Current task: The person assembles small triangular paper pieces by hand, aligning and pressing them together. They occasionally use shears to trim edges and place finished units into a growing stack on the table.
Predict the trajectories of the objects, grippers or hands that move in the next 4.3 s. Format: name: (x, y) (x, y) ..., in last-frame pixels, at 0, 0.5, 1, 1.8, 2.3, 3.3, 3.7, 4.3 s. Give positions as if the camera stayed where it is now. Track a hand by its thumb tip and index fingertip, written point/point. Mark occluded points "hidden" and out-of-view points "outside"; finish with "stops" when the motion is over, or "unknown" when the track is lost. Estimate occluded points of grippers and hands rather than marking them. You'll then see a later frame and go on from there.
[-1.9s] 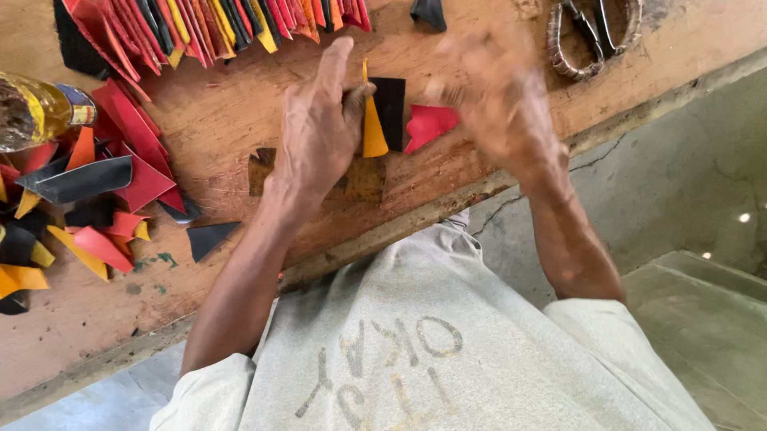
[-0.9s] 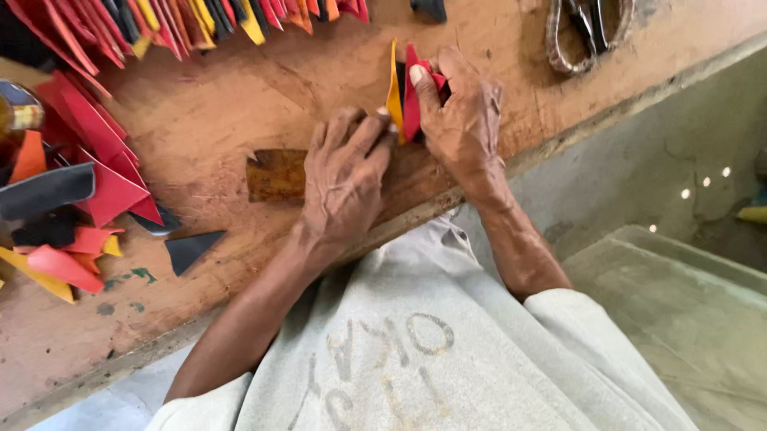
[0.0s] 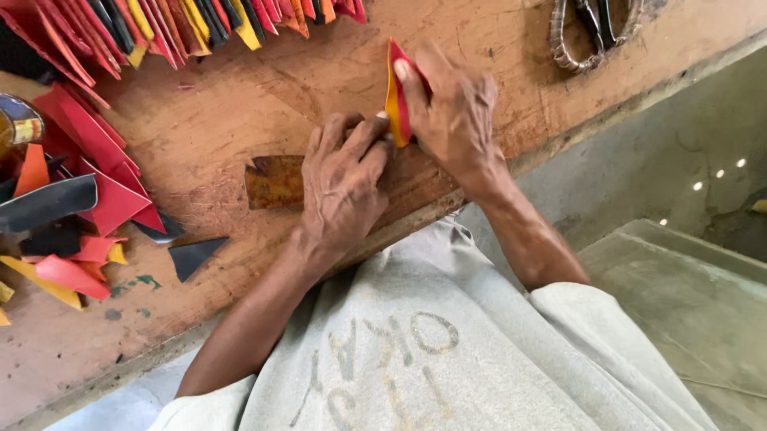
red notched triangular piece: (401, 90) (412, 129) (469, 61) (492, 53) stops
joined yellow and black piece: (393, 105) (402, 112) (372, 92) (338, 194) (322, 172) (320, 163) (354, 107) hidden
stained brown rectangular plate: (283, 182) (283, 182) (283, 182) (307, 167) (351, 148) stops
left hand: (372, 182)/(387, 144) (369, 178)/(388, 142) (380, 149)/(372, 130) (298, 203)/(264, 154) (289, 216)/(308, 189) (309, 153)/(270, 105) (307, 68)/(281, 14) (305, 52)/(292, 30)
right hand: (402, 74)/(421, 94) (401, 87)/(412, 96) (484, 41)/(503, 23) (355, 149)/(358, 147) (333, 136)/(339, 125) (341, 147)/(347, 132) (368, 113)/(376, 78) unknown

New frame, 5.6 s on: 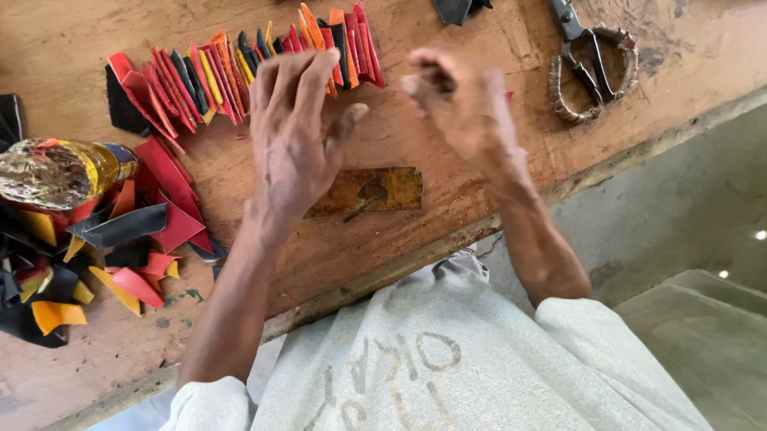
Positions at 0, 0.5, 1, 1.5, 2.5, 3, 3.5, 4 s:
red tapered triangular piece: (369, 46) (373, 49) (444, 39) (415, 117) (408, 135) stops
black tapered piece: hidden hidden hidden hidden hidden (431, 51) (426, 56) (490, 42)
left hand: (357, 101)/(330, 55) (348, 63)/(361, 27) (372, 79)/(367, 41) (410, 129)/(412, 101) (443, 51)/(446, 15) (402, 51)/(407, 37) (403, 53)/(398, 41) (392, 41)/(395, 29)
right hand: (417, 74)/(416, 61) (393, 64)/(378, 37) (460, 52)/(456, 44) (478, 19)/outside (486, 32)/(483, 24) (512, 16)/(516, 12) (457, 48)/(457, 31) (510, 31)/(509, 25)

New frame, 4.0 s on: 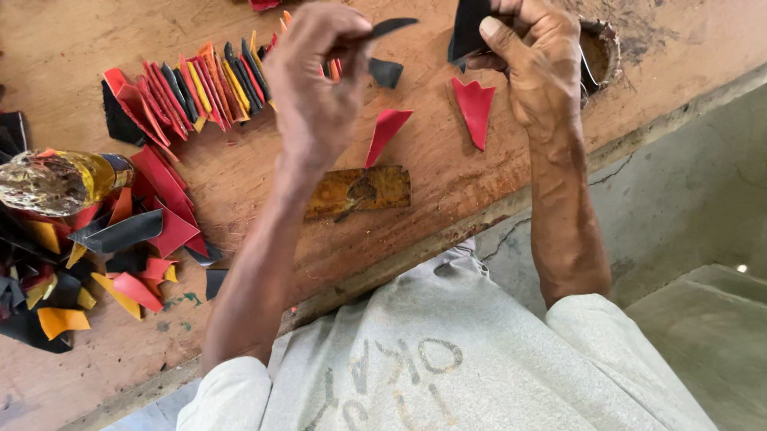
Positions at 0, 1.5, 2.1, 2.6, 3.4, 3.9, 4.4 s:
red tapered triangular piece: (386, 132) (348, 125) (343, 128) (342, 132) (342, 149) (342, 153) (338, 166)
black tapered piece: (469, 31) (384, 127) (382, 126) (380, 128) (390, 144) (389, 147) (380, 159)
black triangular piece: (388, 28) (388, 72) stops
left hand: (366, 39)/(366, 27) (344, 107)/(338, 93) (342, 107)/(339, 96) (347, 110)/(343, 94) (353, 117)/(356, 102) (355, 117)/(357, 102) (356, 117)/(359, 113)
right hand: (488, 19)/(487, 12) (389, 139)/(385, 104) (385, 144)/(382, 107) (388, 146)/(384, 113) (377, 107)/(376, 106) (372, 107)/(371, 109) (363, 116)/(367, 118)

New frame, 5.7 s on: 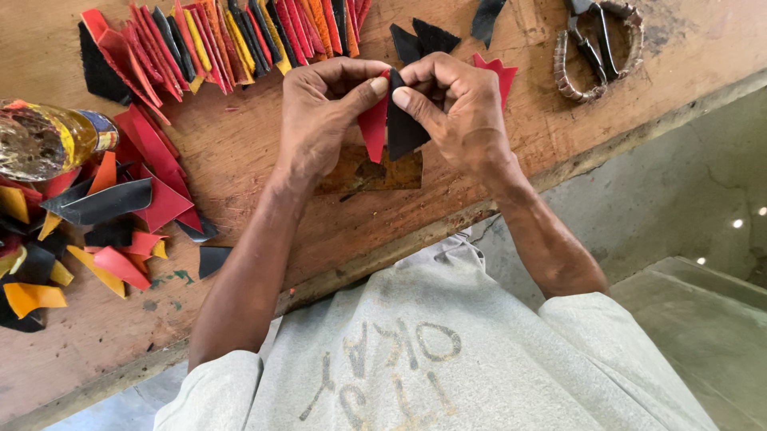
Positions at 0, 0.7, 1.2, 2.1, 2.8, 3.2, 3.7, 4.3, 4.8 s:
red tapered triangular piece: (375, 122) (382, 103) (381, 104) (385, 64) (382, 56) (382, 58) (382, 53) stops
black tapered piece: (404, 123) (411, 110) (410, 109) (418, 66) (415, 58) stops
left hand: (384, 84)/(383, 67) (384, 89)/(382, 65) (385, 89)/(381, 70) (386, 89)/(375, 46) (386, 93)/(381, 56) (383, 91)/(381, 57) (385, 87)/(375, 51) (387, 95)/(379, 51) (385, 88)/(381, 53)
right hand: (395, 94)/(400, 81) (407, 98)/(410, 80) (405, 98)/(410, 82) (410, 96)/(411, 81) (409, 90)/(410, 77) (408, 97)/(412, 86) (405, 91)/(409, 81) (412, 92)/(410, 73) (405, 87)/(410, 71)

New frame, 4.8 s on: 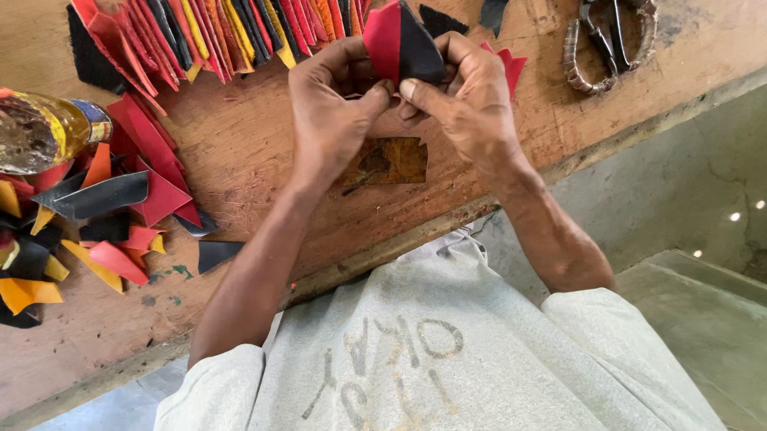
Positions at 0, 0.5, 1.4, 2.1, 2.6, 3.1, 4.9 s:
red notched triangular piece: (509, 69) (509, 69) (509, 69) (509, 69) (466, 147) (437, 107) (487, 125)
red tapered triangular piece: (383, 42) (402, 33) (411, 102) (357, 158) (407, 117) (404, 115) hidden
black tapered piece: (418, 49) (433, 42) (442, 114) (383, 165) (426, 124) (420, 131) hidden
left hand: (387, 80)/(384, 44) (392, 87)/(388, 56) (413, 107)/(413, 92) (358, 156)/(351, 134) (395, 108)/(389, 104) (391, 111)/(380, 108) (383, 86)/(375, 69)
right hand: (408, 80)/(413, 63) (426, 79)/(425, 66) (434, 60)/(425, 61) (528, 56)/(530, 47) (451, 123)/(458, 124) (417, 96)/(432, 101) outside

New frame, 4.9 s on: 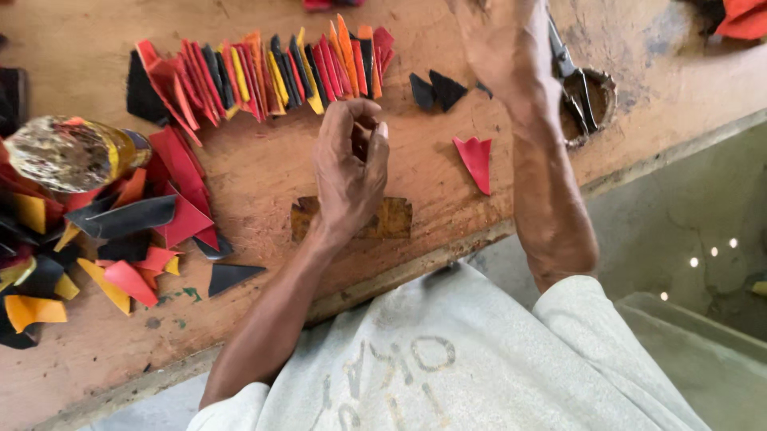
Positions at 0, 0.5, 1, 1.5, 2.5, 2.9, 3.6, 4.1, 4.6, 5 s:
black triangular piece: (447, 90) (435, 100) (414, 130) (408, 136) (396, 145) (396, 145) (396, 145) (396, 145) (395, 137) (398, 126)
small dark pointed piece: (421, 91) (421, 91) (421, 91) (438, 93) hidden hidden (429, 86) stops
orange-red angular piece: hidden hidden hidden hidden (380, 91) (386, 130) (387, 154) (428, 132) (429, 134) (453, 123)
dark red four-sided piece: (382, 48) (382, 48) (382, 48) (382, 48) (361, 88) (376, 116) (366, 133) (370, 150) (370, 160) (370, 169)
left hand: (381, 127)/(375, 112) (397, 129)/(389, 107) (388, 144)/(393, 136) (381, 147)/(394, 119) (372, 100)/(361, 55) (367, 113)/(371, 86) (350, 112)/(359, 96) (354, 129)/(359, 114) (375, 137)/(369, 131) (377, 123)/(374, 121)
right hand: outside (431, 108)/(444, 100) (433, 108)/(431, 100) (423, 69)/(436, 60) (406, 107)/(395, 101) (387, 135)/(384, 111) (392, 150)/(393, 147) (437, 139)/(433, 109) (434, 141)/(434, 112) (458, 128)/(456, 108)

